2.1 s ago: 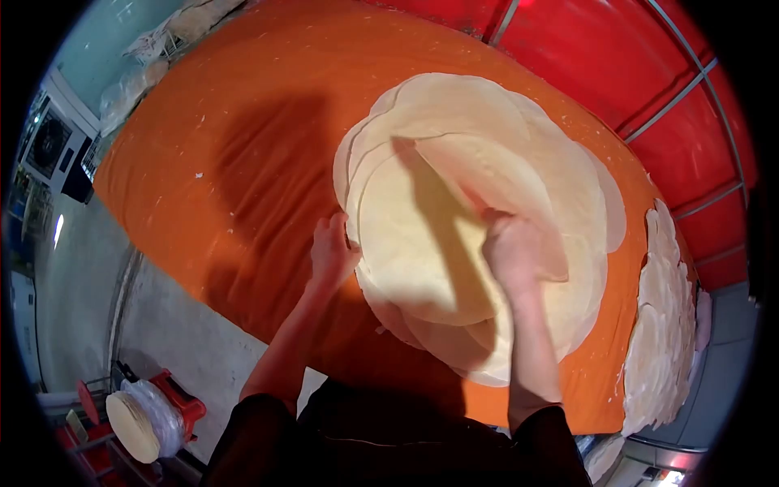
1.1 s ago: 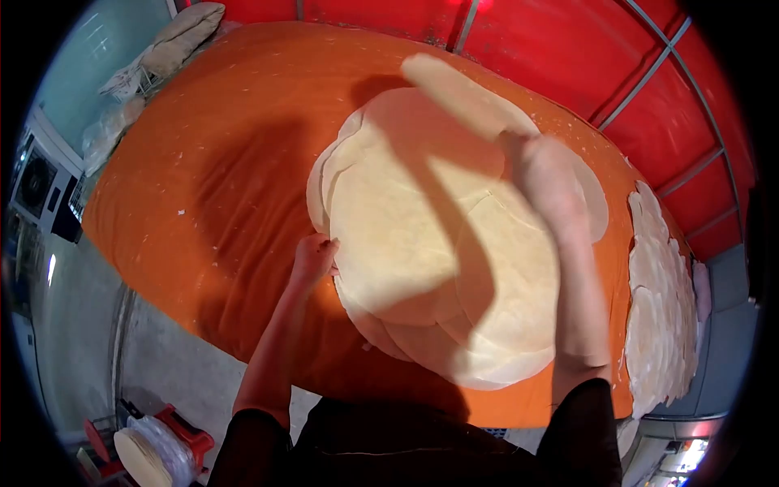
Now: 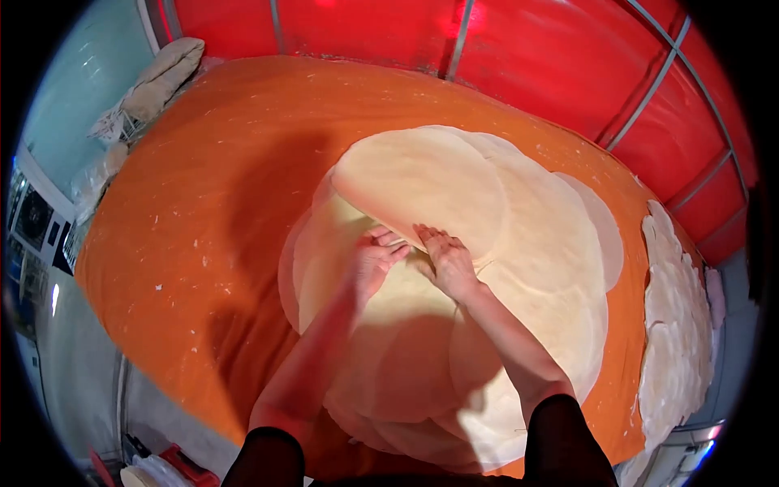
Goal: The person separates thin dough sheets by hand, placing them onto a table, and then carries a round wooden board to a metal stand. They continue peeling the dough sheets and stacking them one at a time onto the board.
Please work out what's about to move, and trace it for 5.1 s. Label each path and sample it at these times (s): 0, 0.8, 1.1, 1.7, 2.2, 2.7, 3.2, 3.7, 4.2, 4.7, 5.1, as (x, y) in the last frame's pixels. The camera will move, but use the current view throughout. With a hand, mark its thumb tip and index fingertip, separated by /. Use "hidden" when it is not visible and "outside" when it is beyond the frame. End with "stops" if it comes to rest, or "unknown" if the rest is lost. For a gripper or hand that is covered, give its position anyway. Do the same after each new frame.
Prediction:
stack of round dough sheets: (420, 192) (589, 178) (578, 211) (551, 240) (544, 354) (612, 322) (401, 340) (380, 388) (456, 393) (448, 396) (481, 416)
left hand: (389, 253)/(393, 225) (512, 254)/(509, 259) (495, 278)/(490, 280) (483, 301)/(479, 285) (470, 394)/(481, 367) (329, 351)/(315, 343) (296, 355)/(321, 331) (326, 337)/(361, 337) (372, 368)/(364, 360) (375, 391)/(373, 384) (379, 371)/(385, 357)
right hand: (423, 252)/(422, 229) (623, 198)/(620, 195) (560, 265)/(558, 259) (541, 289)/(537, 271) (500, 419)/(518, 398) (648, 312)/(646, 302) (399, 380)/(404, 387) (443, 376)/(454, 381) (566, 372)/(554, 364) (545, 377)/(550, 370) (561, 402)/(550, 395)

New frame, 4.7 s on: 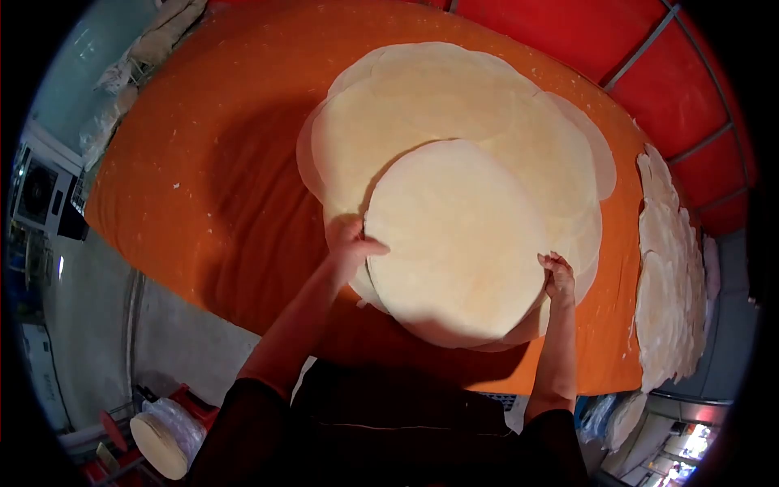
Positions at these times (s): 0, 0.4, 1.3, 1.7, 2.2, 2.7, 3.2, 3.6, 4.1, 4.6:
stack of round dough sheets: (454, 241) (466, 256) (472, 271) (476, 268) (488, 281) (493, 276) (629, 327) (609, 336) (617, 322) (617, 322)
left hand: (385, 237)/(383, 233) (389, 220)/(394, 211) (405, 242)/(399, 221) (421, 228)/(424, 216) (423, 246)/(423, 227) (447, 240)/(448, 228) (616, 306)/(615, 282) (596, 322)/(590, 304) (490, 248)/(484, 236) (421, 112)/(426, 118)
right hand: (545, 259)/(549, 254) (562, 274)/(551, 270) (556, 299)/(557, 296) (541, 311)/(547, 304) (569, 305)/(562, 296) (552, 327)/(554, 315) (657, 364)/(663, 354) (640, 366)/(647, 364) (580, 238)/(578, 219) (516, 171)/(519, 158)

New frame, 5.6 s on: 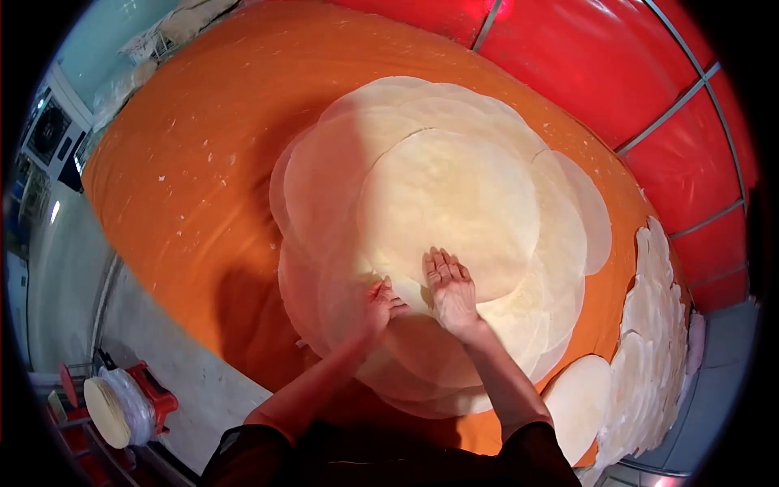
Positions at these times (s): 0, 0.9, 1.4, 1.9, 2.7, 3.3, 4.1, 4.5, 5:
stack of round dough sheets: (448, 213) (465, 242) (474, 302) (500, 253) (366, 175) (491, 72) (456, 147) (560, 125) (536, 228)
left hand: (387, 276)/(397, 280) (381, 304)/(372, 294) (406, 330)/(411, 325) (367, 285)/(362, 274) (292, 178)/(313, 188) (374, 179)/(376, 182) (413, 172)/(421, 157) (476, 242)/(476, 238) (472, 258)/(473, 251)
right hand: (436, 284)/(433, 258) (465, 307)/(459, 275) (453, 372)/(454, 353) (525, 281)/(515, 261) (339, 230)/(338, 207) (538, 70)/(532, 64) (449, 195)/(455, 172) (606, 180)/(599, 155) (506, 276)/(516, 257)

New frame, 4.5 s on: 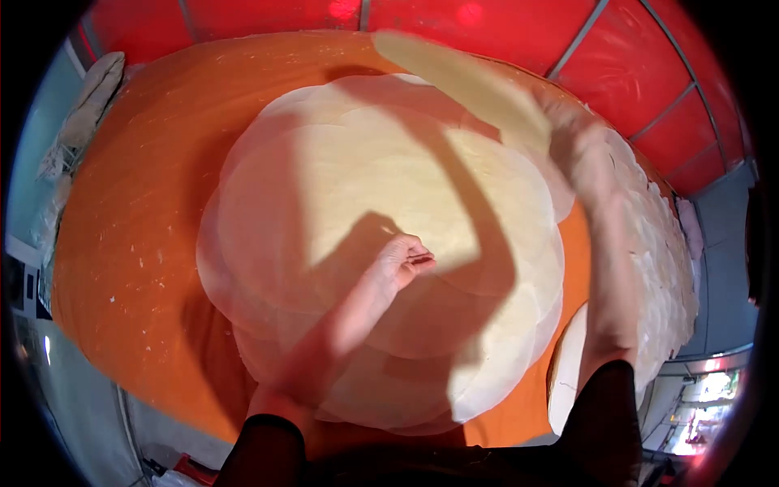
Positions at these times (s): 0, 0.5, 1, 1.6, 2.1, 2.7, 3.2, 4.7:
stack of round dough sheets: (469, 88) (485, 204) (480, 198) (403, 259) (443, 180) (287, 221) (340, 70) (359, 202)
left hand: (421, 250)/(420, 244) (423, 269)/(423, 258) (384, 270)/(381, 249) (319, 299)/(355, 294) (273, 310)/(270, 307) (251, 274)/(263, 266) (302, 247)/(307, 247) (272, 240)/(311, 239)
right hand: (549, 135)/(531, 107) (470, 268)/(473, 245) (487, 240)/(483, 222) (401, 329)/(391, 305) (515, 162)/(510, 161) (298, 284)/(286, 259) (409, 26)/(411, 34) (354, 264)/(349, 250)

